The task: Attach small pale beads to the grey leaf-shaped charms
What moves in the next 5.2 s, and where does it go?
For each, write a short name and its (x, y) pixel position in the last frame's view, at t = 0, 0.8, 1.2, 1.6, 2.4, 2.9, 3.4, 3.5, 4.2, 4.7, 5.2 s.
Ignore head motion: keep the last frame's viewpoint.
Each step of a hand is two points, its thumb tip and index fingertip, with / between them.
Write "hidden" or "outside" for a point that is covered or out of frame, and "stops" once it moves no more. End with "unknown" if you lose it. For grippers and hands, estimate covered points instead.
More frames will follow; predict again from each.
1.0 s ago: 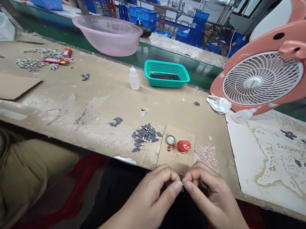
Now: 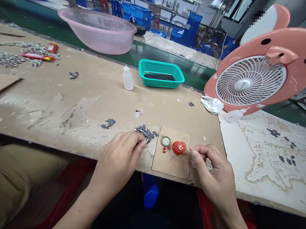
grey leaf-shaped charm: hidden (147, 151) (151, 157) (154, 164) (177, 184) (177, 185) (176, 183) (176, 183) (176, 182) (178, 185) (176, 191)
small pale bead: (189, 151) (186, 147) (185, 147) (190, 150) (181, 184) (181, 184) (180, 183) (180, 183) (180, 182) (182, 185) hidden
left hand: (143, 143)/(143, 145) (143, 152)/(147, 151) (146, 157)/(146, 157) (148, 161)/(149, 161) (178, 183)/(179, 184) (180, 184)/(179, 186) (180, 184)/(179, 187) (179, 184)/(178, 186) (179, 184)/(179, 189) (181, 183)/(179, 192) (179, 189)/(177, 198)
right hand: (193, 151)/(192, 156) (190, 148)/(188, 151) (189, 147)/(187, 152) (194, 150)/(192, 153) (185, 182)/(182, 187) (185, 184)/(182, 187) (185, 183)/(181, 187) (184, 183)/(182, 187) (184, 182)/(181, 187) (186, 186)/(183, 191) (186, 193)/(183, 188)

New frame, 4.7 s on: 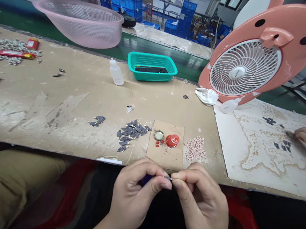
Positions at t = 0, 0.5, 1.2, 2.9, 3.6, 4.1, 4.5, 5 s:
grey leaf-shaped charm: (169, 179) (167, 184) (168, 196) (85, 120) stops
small pale bead: hidden hidden hidden (206, 151) (192, 179) (181, 182) (174, 181) (182, 160)
left hand: (170, 177)/(167, 186) (168, 183)/(166, 192) (174, 204)/(169, 201) (124, 136)/(120, 127) (195, 181)/(192, 190) (181, 176)/(178, 193) (171, 176)/(169, 189) (123, 152)/(117, 147)
right hand: (175, 179)/(172, 185) (175, 186)/(172, 182) (178, 194)/(173, 197) (209, 153)/(207, 155) (198, 186)/(196, 187) (187, 187)/(183, 180) (178, 180)/(175, 185) (186, 161)/(185, 166)

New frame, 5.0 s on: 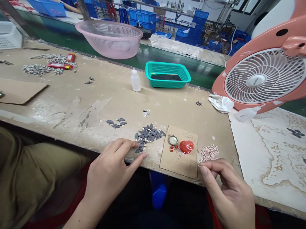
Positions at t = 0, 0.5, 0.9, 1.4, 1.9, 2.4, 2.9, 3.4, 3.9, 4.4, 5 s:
grey leaf-shaped charm: hidden hidden hidden hidden (133, 145) (146, 151) (147, 152) (147, 153) (148, 154) (167, 169) (181, 178)
small pale bead: (198, 165) (199, 163) (202, 162) (202, 159) (197, 150) (194, 146) (193, 145) (193, 146) (193, 146) (197, 159) (184, 178)
left hand: (141, 152)/(136, 147) (136, 149)/(134, 149) (121, 134)/(120, 130) (132, 135)/(132, 137) (132, 141)/(137, 141) (149, 148)/(144, 148) (146, 152)/(142, 151) (147, 153)/(143, 151) (147, 156)/(143, 152) (168, 170)/(162, 167) (183, 182)/(181, 177)
right hand: (203, 167)/(202, 171) (202, 166)/(202, 170) (206, 164)/(205, 167) (206, 161)/(206, 165) (203, 152)/(201, 156) (198, 146)/(196, 151) (197, 145)/(196, 150) (196, 146)/(195, 149) (196, 146)/(195, 149) (200, 158)/(198, 166) (188, 176)/(186, 181)

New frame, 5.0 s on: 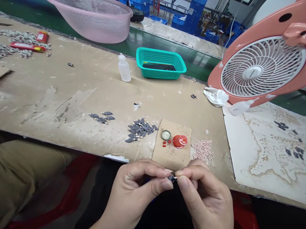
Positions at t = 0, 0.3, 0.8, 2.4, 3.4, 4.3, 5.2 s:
small pale bead: (175, 177) (174, 180) (172, 183) hidden hidden hidden hidden
small pale bead: hidden hidden hidden hidden (214, 189) (193, 153) (196, 154)
left hand: (174, 182)/(172, 178) (172, 185)/(173, 184) (171, 186)/(172, 188) (148, 125)/(146, 110) (229, 194)/(210, 206) (128, 144)/(126, 143) (107, 130)/(103, 128)
right hand: (179, 175)/(177, 181) (178, 179)/(176, 183) (176, 180)/(173, 186) (218, 146)/(213, 149) (219, 193)/(215, 200) (199, 155)/(196, 158) (200, 156)/(198, 159)

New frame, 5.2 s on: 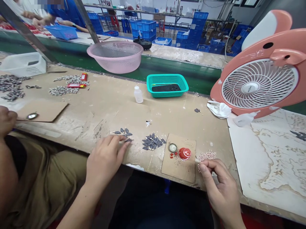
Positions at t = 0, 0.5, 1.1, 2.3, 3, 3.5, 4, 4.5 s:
grey leaf-shaped charm: hidden hidden hidden (158, 159) (191, 176) (191, 177) (192, 177) (187, 179)
small pale bead: (198, 164) (198, 162) (192, 152) (192, 151) (197, 175) (196, 176) (195, 176) hidden
left hand: (130, 143)/(127, 142) (147, 149)/(146, 150) (147, 155)/(149, 149) (156, 160)/(156, 159) (194, 178)/(190, 174) (195, 178)/(192, 174) (196, 180)/(193, 175) (191, 181)/(190, 181)
right hand: (202, 166)/(201, 169) (201, 164)/(199, 166) (194, 152)/(193, 155) (195, 152)/(194, 154) (200, 173)/(199, 178) (200, 174)/(197, 179) (198, 175)/(195, 181) (193, 177)/(190, 187)

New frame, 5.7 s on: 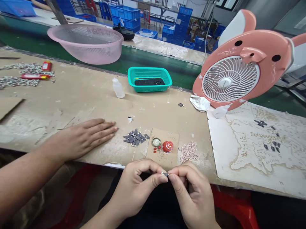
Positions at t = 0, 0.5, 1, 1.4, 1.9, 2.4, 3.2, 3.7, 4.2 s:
grey leaf-shaped charm: (165, 174) (141, 157) (119, 141) (102, 130) stops
small pale bead: hidden hidden (199, 151) (190, 167) (176, 170) (172, 173) (175, 150) (173, 146) (171, 146)
right hand: (173, 174)/(169, 180) (202, 158)/(199, 155) (204, 153)/(201, 154) (196, 168)/(193, 167) (183, 175)/(177, 168) (177, 177)/(172, 175) (179, 152)/(176, 154) (175, 146)/(174, 148) (174, 146)/(174, 148)

